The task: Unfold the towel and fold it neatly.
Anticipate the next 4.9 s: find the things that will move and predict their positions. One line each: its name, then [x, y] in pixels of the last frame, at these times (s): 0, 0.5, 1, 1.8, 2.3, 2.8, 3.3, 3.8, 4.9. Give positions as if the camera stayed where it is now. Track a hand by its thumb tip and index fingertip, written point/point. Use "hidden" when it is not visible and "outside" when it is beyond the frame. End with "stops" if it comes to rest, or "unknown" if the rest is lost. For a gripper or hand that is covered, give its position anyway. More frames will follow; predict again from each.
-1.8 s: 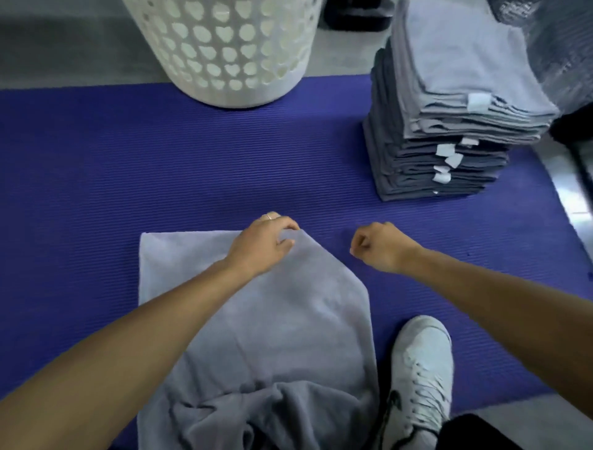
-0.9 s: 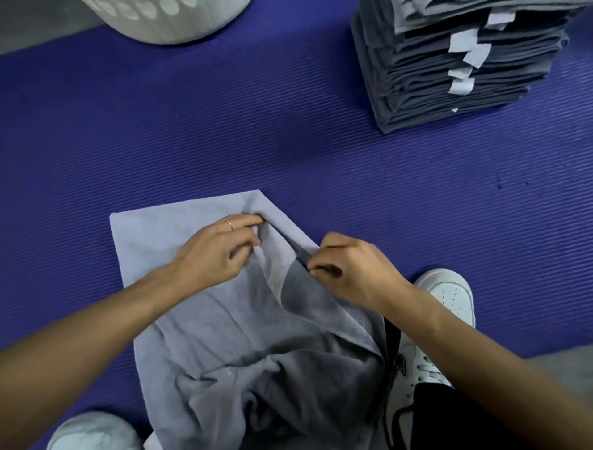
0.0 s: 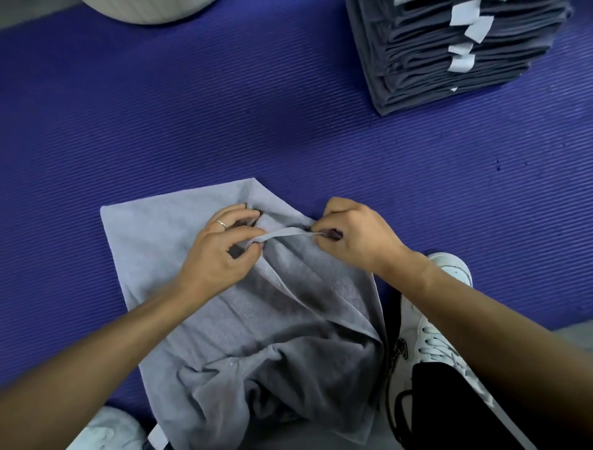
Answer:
light grey towel: [248, 314] [264, 281] [270, 274] [244, 434] [244, 434] [255, 379] [256, 367] [273, 422] outside
left hand: [258, 240]/[265, 234] [329, 171]/[335, 164] [285, 163]/[284, 167] [277, 318]/[284, 325] [321, 446]/[326, 433] [324, 431]/[317, 430] [322, 441]/[326, 425] outside/[365, 439] outside
right hand: [318, 234]/[317, 237] [372, 167]/[372, 180] [357, 148]/[355, 153] [382, 327]/[379, 320] outside outside [370, 448]/[376, 439] outside/[385, 432] outside

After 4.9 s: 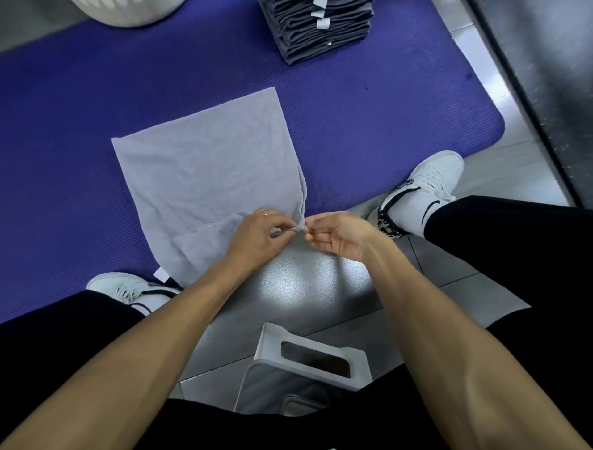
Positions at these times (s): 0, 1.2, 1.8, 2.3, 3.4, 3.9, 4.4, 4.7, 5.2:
light grey towel: [211, 181] [194, 143] [235, 139] [245, 135] [199, 87] [132, 103] [108, 104] [135, 125] [175, 170]
left hand: [294, 231]/[295, 227] [252, 161]/[256, 161] [265, 96]/[264, 99] [269, 93]/[269, 93] outside outside outside outside outside
right hand: [307, 227]/[303, 224] [269, 176]/[280, 181] [299, 161]/[299, 168] [293, 156]/[293, 167] [261, 4]/[279, 26] outside outside outside outside

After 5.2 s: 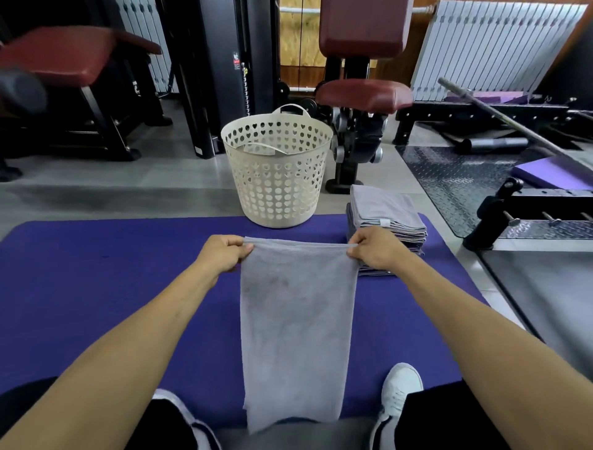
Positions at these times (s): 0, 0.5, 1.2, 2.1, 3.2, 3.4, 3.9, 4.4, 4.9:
light grey towel: [296, 329] [293, 256] [294, 346] [293, 340] [371, 277] [381, 249] [398, 163] [402, 151] [396, 193]
left hand: [253, 246]/[256, 245] [249, 273]/[253, 273] [259, 327]/[258, 333] [274, 329]/[266, 325] [337, 260]/[338, 260] [348, 227]/[351, 227] [369, 148]/[379, 147] [364, 148]/[378, 133] [363, 214]/[374, 203]
right hand: [350, 251]/[350, 253] [342, 270]/[342, 272] [332, 327]/[335, 330] [317, 324]/[325, 321] [405, 266]/[410, 267] [415, 237]/[415, 237] [438, 157]/[425, 155] [440, 147]/[435, 139] [429, 212]/[426, 202]

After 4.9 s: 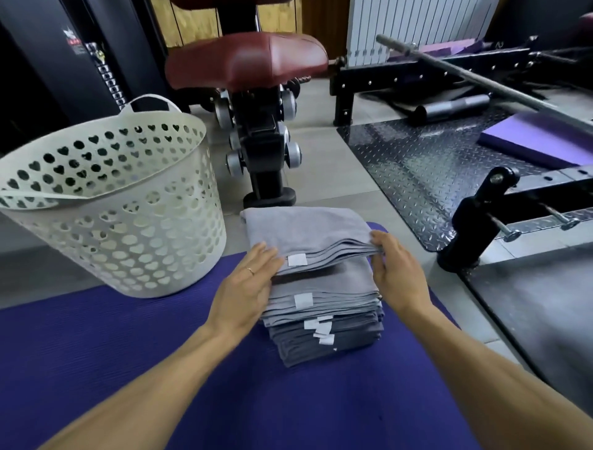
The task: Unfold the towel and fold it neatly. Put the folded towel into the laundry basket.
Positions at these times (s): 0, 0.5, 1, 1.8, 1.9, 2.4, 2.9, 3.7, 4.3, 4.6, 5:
light grey towel: [310, 237] [304, 249] [306, 249] [312, 251] [311, 247] [307, 246] [305, 252] [297, 238] stops
left hand: [261, 282]/[277, 258] [259, 313]/[275, 288] [267, 302]/[280, 282] [286, 284]/[291, 271] [284, 282]/[288, 271] [281, 287]/[282, 273] [269, 285]/[271, 286] outside [0, 243]/[13, 246] [15, 197]/[31, 200] [112, 185]/[135, 179]
right hand: [377, 257]/[371, 237] [378, 309]/[360, 282] [363, 307]/[347, 277] [372, 292]/[369, 294] [373, 289]/[369, 292] [341, 273]/[336, 273] [340, 287]/[334, 284] outside [111, 237]/[103, 238] [123, 196]/[114, 199] [149, 194]/[139, 194]

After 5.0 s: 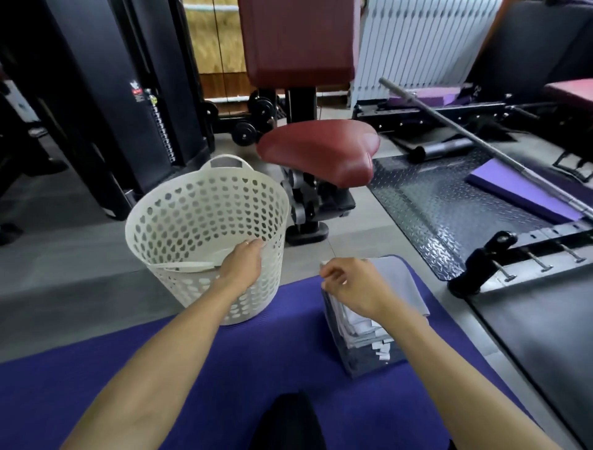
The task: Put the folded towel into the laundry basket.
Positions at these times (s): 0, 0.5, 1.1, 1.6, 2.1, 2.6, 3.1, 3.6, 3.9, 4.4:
light grey towel: [394, 286] [394, 286] [394, 286] [394, 286] [394, 286] [394, 286] [394, 286] [378, 293] stops
pile of folded light grey towels: [363, 332] [363, 332] [363, 332] [363, 332] [363, 332] [363, 332] [363, 332] [363, 332] [342, 354] [345, 357]
white perforated laundry basket: [211, 241] [219, 261] [203, 265] stops
left hand: [253, 253]/[261, 245] [235, 282]/[229, 297] [328, 294]/[331, 289] [371, 280]/[366, 257] [361, 300]/[354, 275] [358, 281]/[354, 271] [361, 283]/[355, 278] [382, 290]/[388, 265] [367, 291]/[370, 265] [364, 298]/[368, 269]
right hand: [329, 280]/[322, 280] [307, 287]/[300, 285] [381, 315]/[377, 314] [376, 281]/[381, 270] [383, 299]/[390, 282] [366, 308]/[375, 284] [379, 296]/[386, 280] [395, 302]/[400, 284] [384, 306]/[391, 280] [386, 310]/[390, 281]

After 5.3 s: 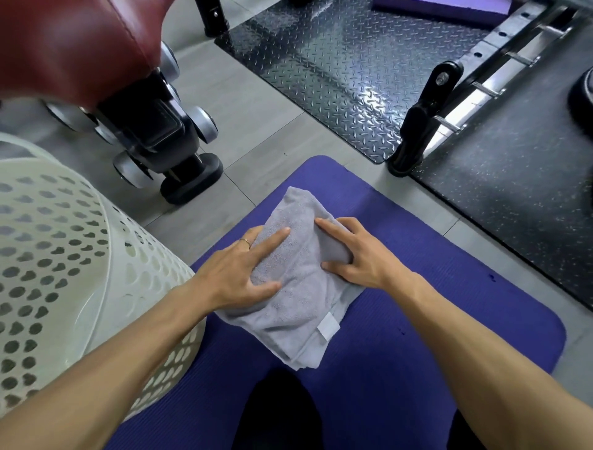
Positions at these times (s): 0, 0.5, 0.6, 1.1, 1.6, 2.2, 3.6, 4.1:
light grey towel: [292, 276] [287, 283] [288, 281] [288, 288] [266, 308] [243, 320] [32, 336] outside
pile of folded light grey towels: [298, 348] [286, 352] [288, 350] [294, 359] [284, 376] [277, 399] [71, 353] outside
left hand: [279, 284]/[288, 227] [278, 278]/[273, 216] [281, 277]/[275, 216] [283, 269]/[279, 215] [261, 287]/[252, 243] [239, 275]/[213, 200] [2, 343]/outside [3, 300]/[14, 274]
right hand: [322, 264]/[318, 218] [323, 270]/[315, 225] [324, 267]/[316, 224] [328, 271]/[319, 227] [305, 281]/[294, 233] [299, 261]/[290, 196] [85, 283]/[86, 256] [128, 258]/[108, 249]

